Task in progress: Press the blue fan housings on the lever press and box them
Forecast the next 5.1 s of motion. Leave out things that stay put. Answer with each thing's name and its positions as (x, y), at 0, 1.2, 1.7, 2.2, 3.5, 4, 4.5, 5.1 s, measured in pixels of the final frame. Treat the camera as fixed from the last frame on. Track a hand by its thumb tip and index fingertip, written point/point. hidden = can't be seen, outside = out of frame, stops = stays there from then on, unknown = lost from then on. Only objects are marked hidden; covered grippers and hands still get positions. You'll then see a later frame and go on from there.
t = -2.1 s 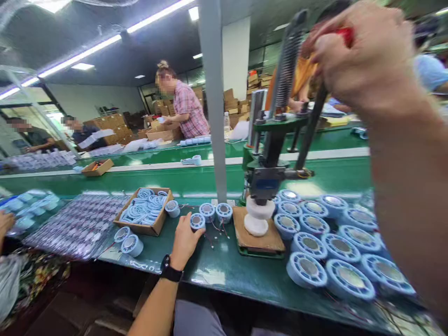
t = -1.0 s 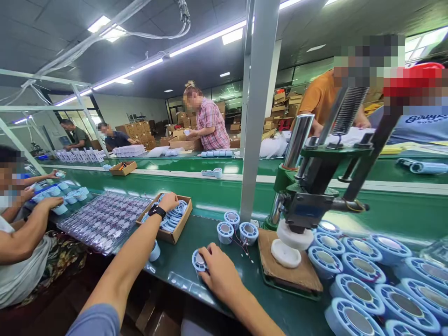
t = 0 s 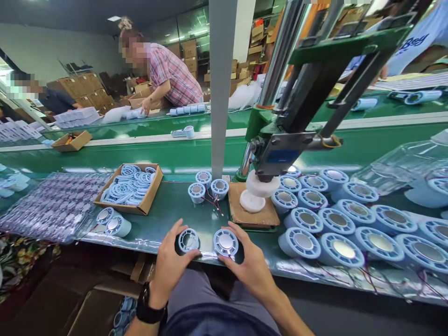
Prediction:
press lever with red knob: (364, 73) (364, 73) (364, 73) (364, 73) hidden hidden hidden (356, 79)
blue fan housing: (225, 243) (221, 246) (223, 242) (216, 241) (253, 197) (186, 216) (181, 196) (181, 196)
blue fan housing: (118, 226) (118, 226) (118, 226) (118, 226) (118, 226) (118, 226) (119, 232) (144, 224)
blue plastic ring cover: (188, 242) (221, 244) (222, 240) (215, 238) hidden (187, 212) (181, 194) (181, 194)
left hand: (196, 249)/(184, 223) (221, 255)/(215, 230) (222, 253)/(215, 232) (219, 248)/(215, 227) (263, 203)/(240, 172) (194, 226)/(184, 206) (107, 204)/(119, 193) (126, 205)/(129, 206)
right hand: (223, 253)/(225, 226) (224, 252)/(232, 218) (224, 252)/(231, 221) (230, 259)/(219, 222) unknown

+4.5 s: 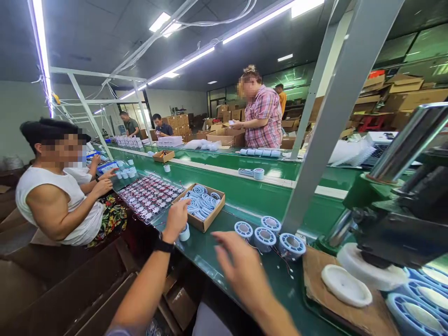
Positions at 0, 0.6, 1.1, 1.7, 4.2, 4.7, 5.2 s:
blue fan housing: (183, 231) (199, 236) (279, 297) (272, 293) (238, 243) (246, 232) (246, 232)
blue fan housing: (176, 216) (176, 216) (176, 216) (176, 216) (176, 216) (175, 215) (222, 256)
blue plastic ring cover: hidden (195, 208) (236, 262) (276, 289) (239, 240) (246, 229) (246, 229)
left hand: (187, 205)/(195, 201) (201, 212)/(201, 214) (237, 273)/(241, 246) (270, 299)/(281, 263) (242, 256)/(237, 234) (181, 211)/(185, 205) (185, 203)/(188, 201)
right hand: (209, 243)/(205, 231) (199, 246)/(196, 236) (286, 312)/(268, 285) (276, 309)/(280, 270) unknown

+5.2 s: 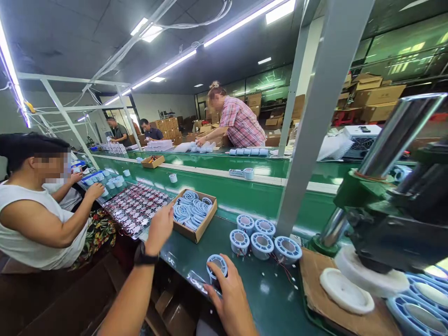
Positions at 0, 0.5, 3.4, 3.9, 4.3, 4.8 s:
blue fan housing: (217, 268) (265, 306) (348, 281) (310, 306) (228, 243) (225, 234)
blue plastic ring cover: hidden (203, 242) hidden (309, 303) (227, 241) (224, 231)
left hand: (173, 215)/(177, 212) (197, 238)/(201, 235) (390, 321)/(338, 250) outside/(312, 287) (234, 255)/(219, 229) (199, 218)/(208, 207)
right hand: (212, 285)/(206, 266) (259, 315)/(251, 301) unknown

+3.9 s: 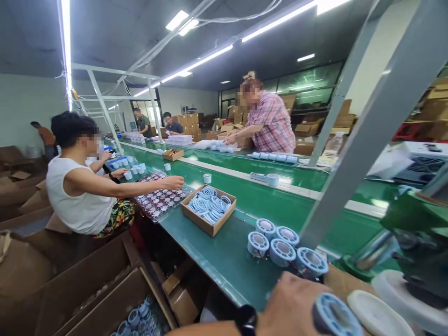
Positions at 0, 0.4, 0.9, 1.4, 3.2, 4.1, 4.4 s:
blue fan housing: (336, 319) (247, 242) (244, 233) (241, 229) stops
blue fan housing: (207, 177) (207, 177) (207, 177) (219, 179) (309, 331) (300, 318) (300, 318)
blue plastic ring cover: (337, 315) (247, 240) (244, 231) (241, 228) (240, 224) stops
blue plastic ring cover: hidden hidden hidden hidden (266, 293) (297, 315) (297, 315)
left hand: outside/(342, 302) (252, 254)/(239, 227) (222, 212)/(231, 203) (229, 177)/(226, 174) (247, 282)/(261, 288) (289, 326)/(306, 287) (291, 328)/(304, 285)

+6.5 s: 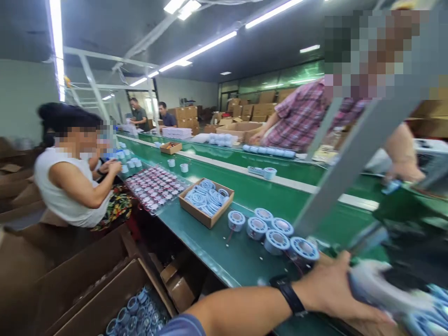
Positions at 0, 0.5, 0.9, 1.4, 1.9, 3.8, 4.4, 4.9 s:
blue fan housing: (257, 228) (257, 228) (257, 228) (256, 227) (265, 250) hidden hidden hidden
blue fan housing: (236, 220) (236, 220) (236, 220) (240, 236) (244, 257) hidden hidden hidden
blue fan housing: (371, 291) (374, 289) (291, 276) hidden hidden hidden hidden hidden
blue plastic ring cover: (257, 224) (257, 224) (257, 224) (256, 225) (266, 250) hidden hidden hidden
blue plastic ring cover: (236, 217) (236, 217) (236, 217) (240, 234) (244, 256) hidden hidden hidden
left hand: (407, 333)/(345, 254) (406, 320)/(385, 279) (291, 293)/(296, 264) (252, 230)/(259, 222) (250, 259)/(251, 240) unknown

